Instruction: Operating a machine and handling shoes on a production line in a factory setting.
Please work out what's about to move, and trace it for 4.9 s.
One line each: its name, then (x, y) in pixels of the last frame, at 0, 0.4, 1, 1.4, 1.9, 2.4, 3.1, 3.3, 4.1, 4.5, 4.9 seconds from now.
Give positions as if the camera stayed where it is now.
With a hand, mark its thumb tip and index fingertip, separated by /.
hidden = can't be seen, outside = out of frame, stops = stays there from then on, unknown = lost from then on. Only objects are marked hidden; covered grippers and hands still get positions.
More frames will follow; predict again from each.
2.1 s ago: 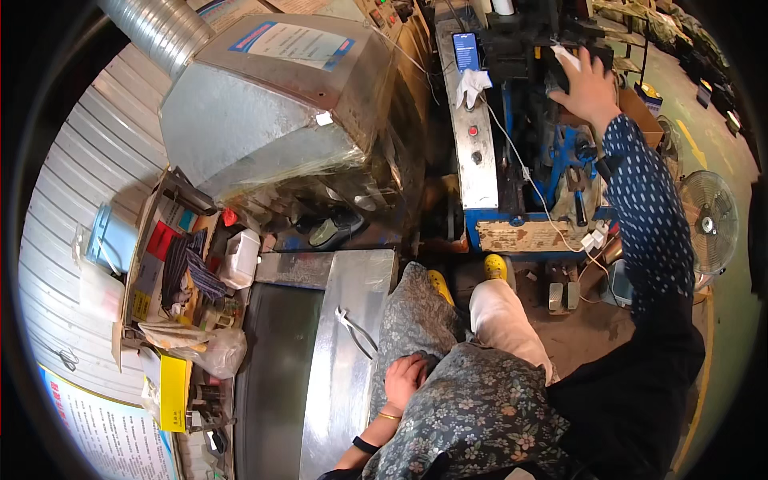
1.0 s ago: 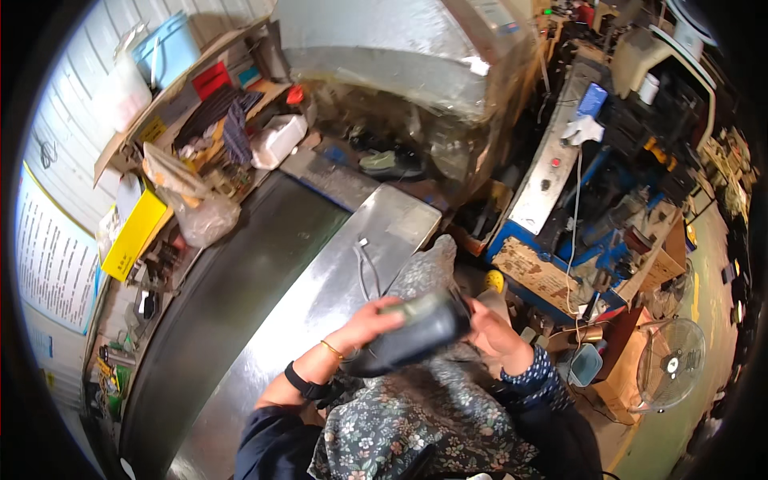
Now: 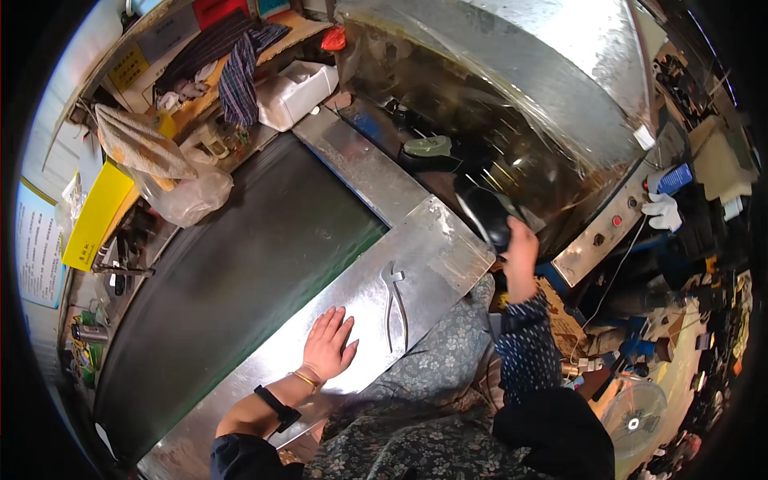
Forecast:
black leather shoe on a green last: (490, 216) (485, 194) stops
left hand: (355, 342)/(351, 319) (359, 341)/(355, 318) (358, 332)/(355, 309) (355, 324)/(351, 300) (349, 325)/(346, 303) (345, 328)/(341, 305) stops
right hand: (507, 218)/(504, 218) (464, 197)/(496, 184) (405, 396)/(408, 374) (393, 402)/(398, 378) (372, 408)/(376, 400) (380, 404)/(379, 392) (605, 378)/(619, 372) (596, 368)/(617, 370) (600, 361)/(597, 366) stops

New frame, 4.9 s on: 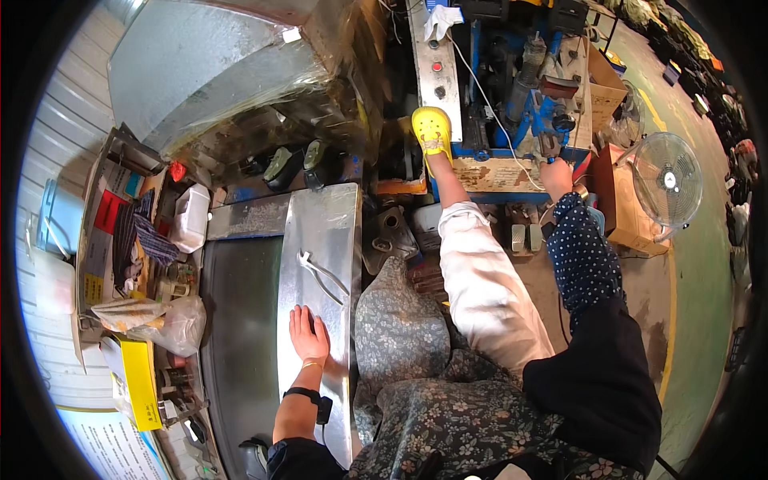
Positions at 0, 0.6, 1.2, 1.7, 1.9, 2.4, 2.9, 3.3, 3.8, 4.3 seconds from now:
black leather shoe on a green last: (253, 458) (253, 458) (253, 458) (253, 458) (253, 458) (235, 437) (249, 408) (355, 284) (411, 301) (404, 300)
left hand: (317, 320)/(304, 307) (317, 320)/(305, 308) (320, 319)/(308, 307) (328, 316)/(313, 304) (275, 388)/(262, 388) (259, 453)/(245, 469) (270, 425)/(274, 416) (328, 336)/(347, 286) (373, 232)/(390, 230) (379, 259)/(360, 239)
right hand: (544, 162)/(553, 165) (543, 163)/(552, 166) (553, 170)/(559, 171) (561, 140)/(563, 142) (507, 211)/(509, 213) (554, 199)/(551, 204) (403, 227)/(398, 221) (343, 214)/(333, 179) (378, 268)/(372, 246) (420, 298)/(416, 286)

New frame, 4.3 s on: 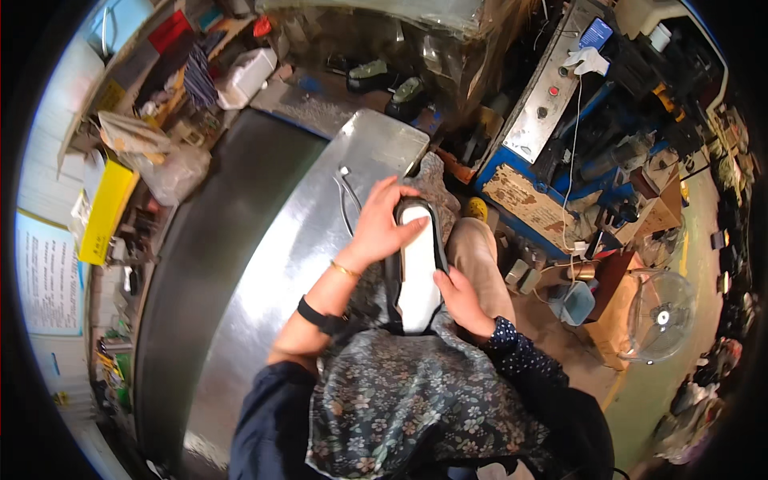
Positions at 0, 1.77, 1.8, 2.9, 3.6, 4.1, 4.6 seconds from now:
black leather shoe on a green last: (419, 266) (396, 260) (393, 260) (663, 135) (666, 151) (667, 137) (667, 116)
left hand: (418, 216)/(413, 187) (385, 223)/(372, 216) (384, 226)/(370, 215) (399, 289)/(404, 280) (401, 282)/(405, 277) stops
right hand: (431, 273)/(431, 259) (405, 252)/(426, 222) (404, 249)/(424, 220) (645, 169)/(668, 147) (654, 162)/(668, 139) (638, 162)/(657, 139) (645, 132)/(659, 113)

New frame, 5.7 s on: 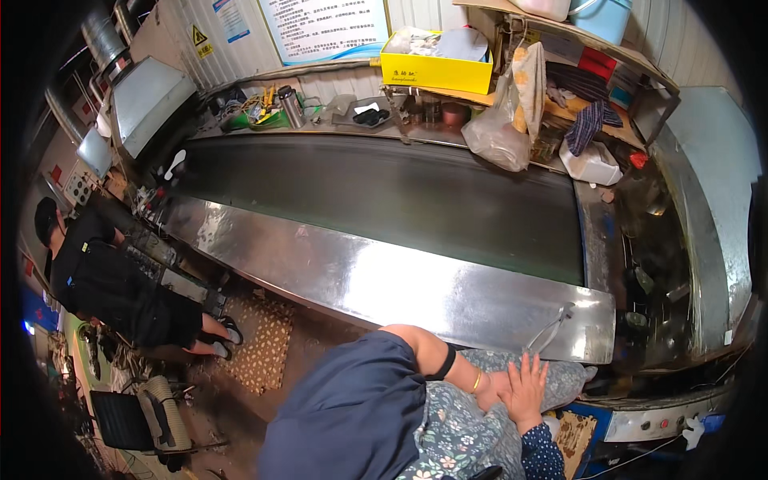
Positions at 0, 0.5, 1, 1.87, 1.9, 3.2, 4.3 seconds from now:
black leather shoe on a green last: hidden hidden hidden hidden hidden (493, 396) (622, 248)
left hand: (497, 415)/(517, 403) (483, 396)/(498, 394) (496, 398)/(521, 393) (504, 385)/(521, 390) (505, 385)/(521, 390) (520, 345)/(534, 331) (477, 280)/(485, 261)
right hand: (495, 391)/(510, 362) (499, 375)/(505, 362) (603, 436)/(610, 429) unknown

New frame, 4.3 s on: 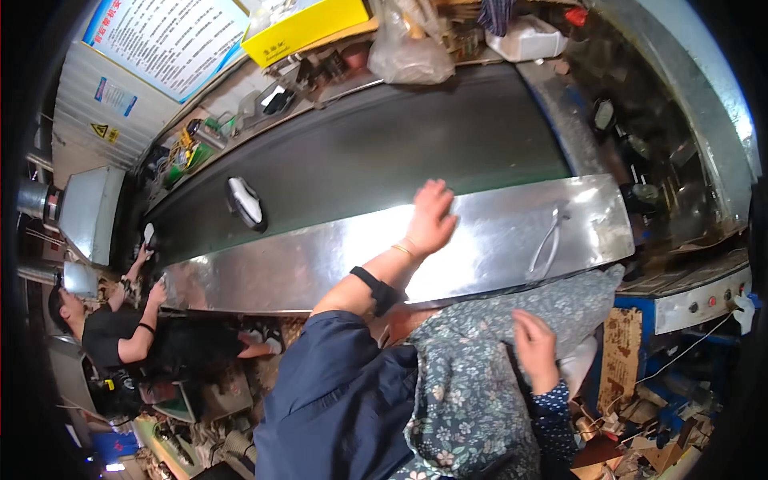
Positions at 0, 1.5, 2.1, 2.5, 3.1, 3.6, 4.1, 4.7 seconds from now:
black leather shoe on a green last: (246, 203) (616, 364) (578, 388) (577, 376) (577, 373) (575, 354) (566, 352) (659, 409)
left hand: (452, 218)/(451, 195) (503, 355)/(522, 318) (573, 323)/(591, 290) (577, 309)/(595, 280) (573, 321)/(584, 295) (563, 270)/(566, 278) (530, 316)/(524, 307) (592, 340)/(605, 314)
right hand: (519, 325)/(517, 316) (644, 284)/(648, 273) (586, 311)/(591, 290) (560, 343)/(568, 330) (555, 342)/(557, 347) (563, 339)/(574, 322) (549, 336)/(573, 326) (598, 384)/(632, 347)

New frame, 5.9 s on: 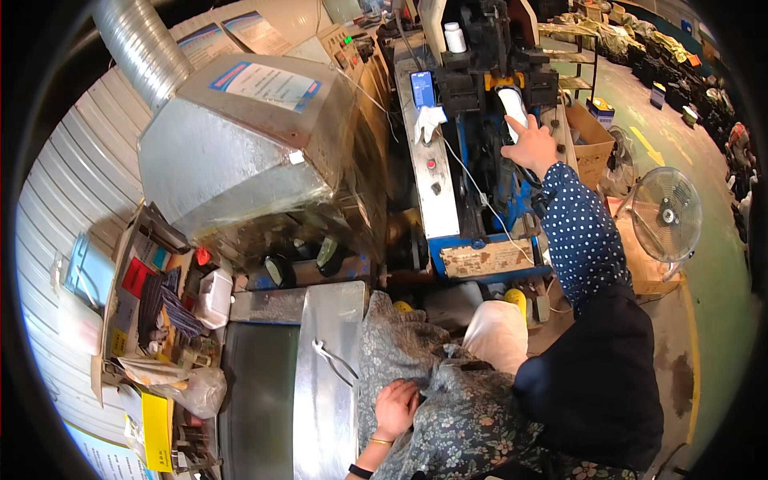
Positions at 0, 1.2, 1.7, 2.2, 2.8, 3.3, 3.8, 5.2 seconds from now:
black leather shoe on a green last: (516, 122) (507, 94) (509, 92) (508, 89) (510, 90) (525, 118) (533, 135) (301, 283)
left hand: (417, 395)/(416, 389) (410, 402)/(413, 390) (411, 400)/(414, 391) (412, 399)/(417, 390) (413, 400)/(418, 389) (412, 400)/(415, 389) (411, 391)/(413, 382) (343, 398)/(322, 388)
right hand: (509, 152)/(511, 118) (497, 117)/(504, 92) (498, 111)/(506, 89) (501, 107)/(508, 85) (502, 106)/(508, 86) (516, 148)/(521, 115) (530, 159)/(532, 116) (313, 294)/(314, 274)

